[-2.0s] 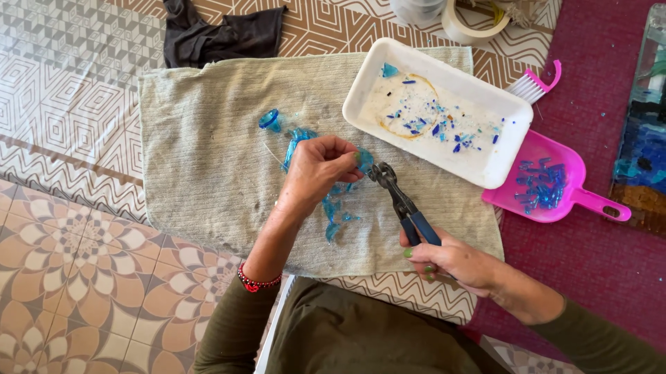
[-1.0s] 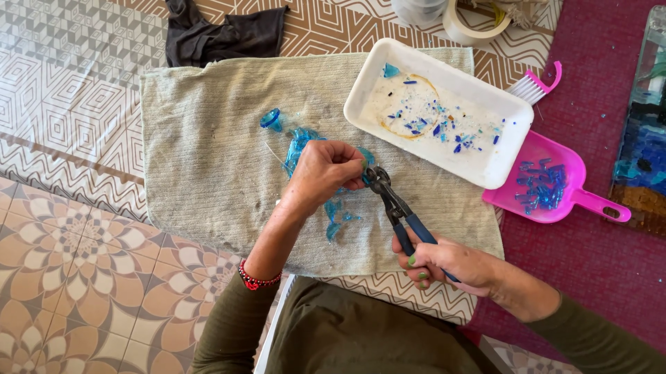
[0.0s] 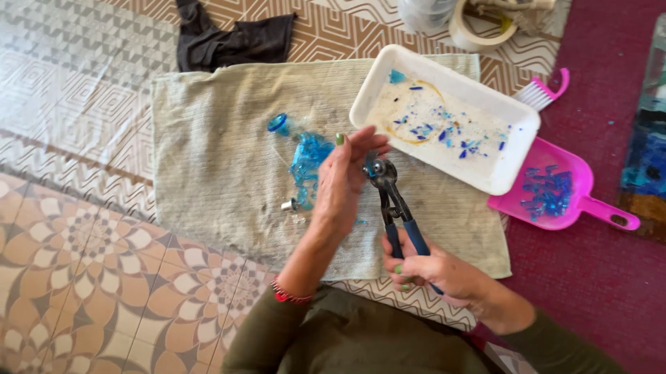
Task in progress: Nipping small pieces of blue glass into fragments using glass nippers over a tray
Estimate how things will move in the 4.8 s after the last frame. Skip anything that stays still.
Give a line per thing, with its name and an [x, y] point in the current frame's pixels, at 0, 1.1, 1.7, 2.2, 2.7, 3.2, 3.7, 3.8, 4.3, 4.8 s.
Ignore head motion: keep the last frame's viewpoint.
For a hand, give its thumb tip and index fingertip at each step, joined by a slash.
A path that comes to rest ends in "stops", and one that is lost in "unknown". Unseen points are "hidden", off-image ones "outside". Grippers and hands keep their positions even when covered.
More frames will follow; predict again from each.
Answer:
wheeled glass nippers with blue handles: [394, 205] [382, 205] [431, 187] [388, 154] [473, 126] [471, 148] [433, 174] stops
small blue glass shard: [370, 163] hidden [356, 175] [361, 179] [419, 166] [419, 97] [421, 126] stops
left hand: [345, 140]/[373, 129] [338, 145]/[376, 145] [297, 157]/[360, 134] [310, 196]/[346, 146] [416, 174]/[414, 158] [413, 108]/[420, 100] [414, 130]/[420, 130] [414, 132]/[419, 131] [413, 134]/[417, 136] [413, 137]/[414, 138]
right hand: [399, 270]/[388, 255] [376, 257]/[384, 254] [407, 240]/[411, 220] [367, 203]/[377, 189] [409, 176]/[433, 160] [445, 194]/[437, 185] [421, 223]/[407, 211] [422, 223]/[406, 209] [419, 222]/[407, 212] [419, 221]/[413, 213]

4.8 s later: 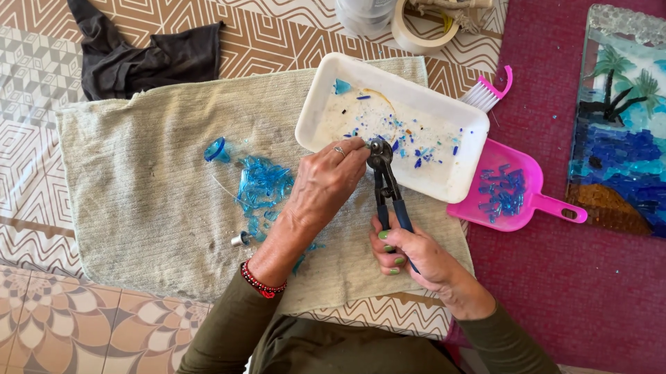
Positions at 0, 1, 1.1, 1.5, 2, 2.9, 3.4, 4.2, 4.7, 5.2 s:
wheeled glass nippers with blue handles: [386, 187] [390, 190] [389, 189] [387, 190] [387, 190] [402, 182] [405, 179] [395, 188] [389, 191] [389, 192]
left hand: [364, 154]/[366, 155] [363, 150]/[369, 154] [365, 151]/[369, 155] [365, 152]/[367, 156] [362, 152]/[368, 157] [359, 142]/[370, 131] [357, 140]/[368, 133] [353, 139]/[351, 140] [362, 154]/[351, 157] [359, 156]/[352, 159]
right hand: [381, 238]/[374, 230] [387, 245]/[373, 231] [388, 248]/[371, 232] [385, 250]/[373, 234] [385, 246]/[378, 233] [399, 239]/[386, 221] [400, 237]/[385, 219] [394, 249]/[378, 227] [391, 254]/[374, 228] [393, 260]/[374, 233]

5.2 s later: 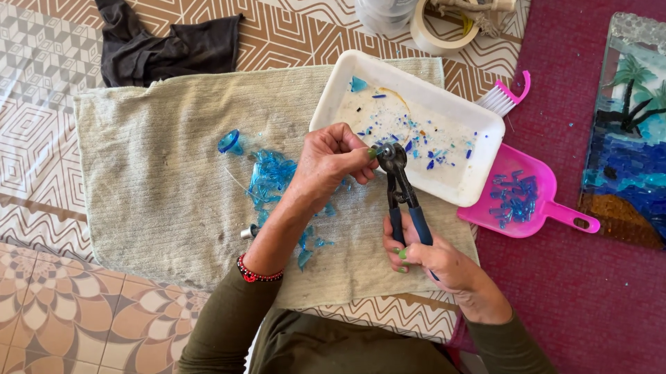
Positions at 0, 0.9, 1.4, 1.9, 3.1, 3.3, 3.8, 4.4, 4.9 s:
small blue glass shard: [378, 150] [377, 152] [376, 152] [389, 143] [387, 145] [386, 143] [388, 139] [385, 147] [384, 149]
left hand: [373, 154]/[366, 157] [374, 157]/[367, 159] [373, 155]/[368, 158] [382, 149]/[386, 143] [381, 148]/[386, 144] [380, 146]/[387, 142] [375, 142]/[387, 135] [374, 147]/[386, 145] [372, 147]/[385, 147]
right hand: [402, 260]/[384, 232] [407, 262]/[386, 233] [407, 258]/[389, 235] [405, 250]/[389, 230] [400, 252]/[388, 236] [402, 249]/[393, 234] [418, 251]/[395, 230] [422, 259]/[386, 231] [424, 259]/[395, 234]

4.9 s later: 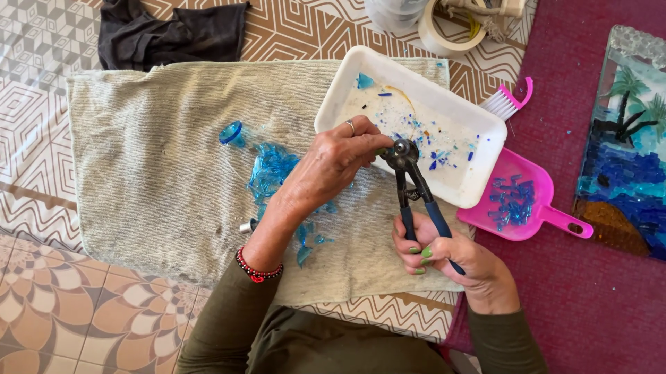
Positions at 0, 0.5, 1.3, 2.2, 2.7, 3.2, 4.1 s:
wheeled glass nippers with blue handles: [413, 190] [411, 189] [410, 188] [408, 189] [405, 187] [430, 177] [467, 242]
left hand: [379, 144]/[392, 145] [379, 144]/[392, 145] [376, 142]/[392, 141] [374, 143]/[391, 145] [380, 149]/[393, 147] [382, 144]/[395, 139] [428, 63]/[444, 82]
right hand: [425, 259]/[396, 233] [421, 256]/[398, 232] [415, 254]/[395, 232] [414, 256]/[388, 233] [409, 255]/[394, 234] [415, 242]/[401, 216] [502, 323]/[436, 293]

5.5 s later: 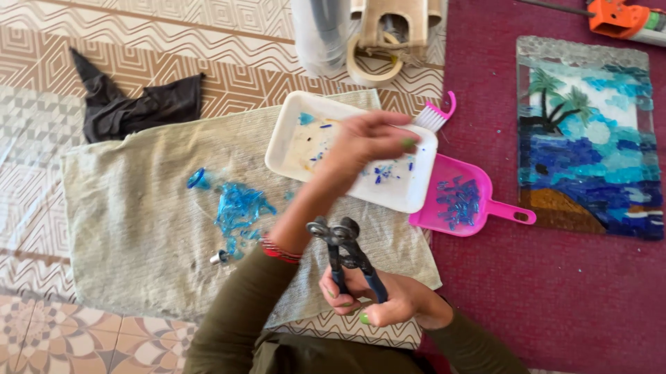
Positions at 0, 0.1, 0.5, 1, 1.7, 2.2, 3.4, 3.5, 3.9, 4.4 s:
wheeled glass nippers with blue handles: [349, 258] [348, 263] [356, 250] [396, 199] [378, 197] [348, 210] [346, 209] [347, 208] [348, 206] [343, 211]
small blue glass shard: hidden hidden hidden hidden [303, 185] [312, 174] [316, 173] [317, 172] [314, 172] [321, 175]
left hand: [407, 147]/[411, 121] [439, 175]/[449, 152] [345, 139]/[362, 123] [270, 201]/[274, 200] [299, 190]/[298, 181] [305, 172]/[305, 176] [308, 174]/[310, 177] [308, 174]/[311, 175] [310, 173]/[311, 176] [296, 149]/[338, 148]
right hand: [362, 318]/[342, 303] [362, 322]/[341, 305] [366, 313]/[347, 298] [383, 282]/[355, 245] [373, 275]/[348, 236] [353, 274]/[330, 247] [359, 275]/[332, 235] [359, 274]/[332, 235] [363, 270]/[343, 248] [348, 270]/[337, 254]

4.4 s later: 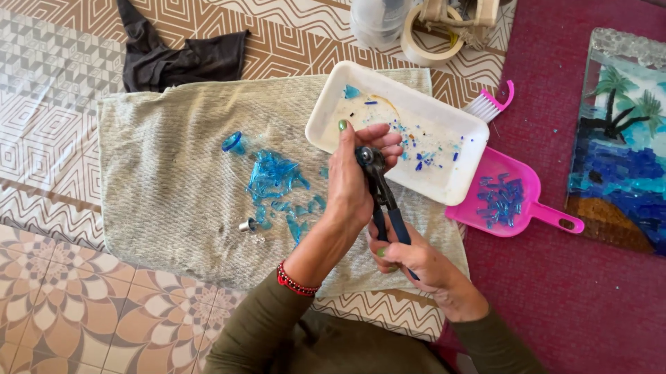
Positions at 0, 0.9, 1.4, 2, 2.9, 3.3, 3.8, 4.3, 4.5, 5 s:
wheeled glass nippers with blue handles: [382, 194] [408, 184] [451, 190] [448, 179] [453, 175] [457, 173] [405, 178] [392, 186] stops
small blue glass shard: [363, 154] [358, 161] [386, 192] [398, 200] [399, 204] [397, 195] [383, 144] [376, 146] stops
left hand: [343, 123]/[387, 128] [322, 125]/[381, 120] [320, 166]/[404, 139] [350, 198]/[410, 160] [397, 214]/[410, 191] [392, 196]/[398, 184] [377, 150]/[377, 142] [368, 151]/[367, 145] stops
right hand: [380, 255]/[369, 237] [393, 249]/[386, 223] [390, 222]/[418, 203] [395, 214]/[416, 202] [399, 211]/[421, 197] [404, 211]/[424, 193] [392, 230]/[385, 213] [384, 244]/[369, 222] [382, 244]/[371, 225] [380, 243]/[374, 227]

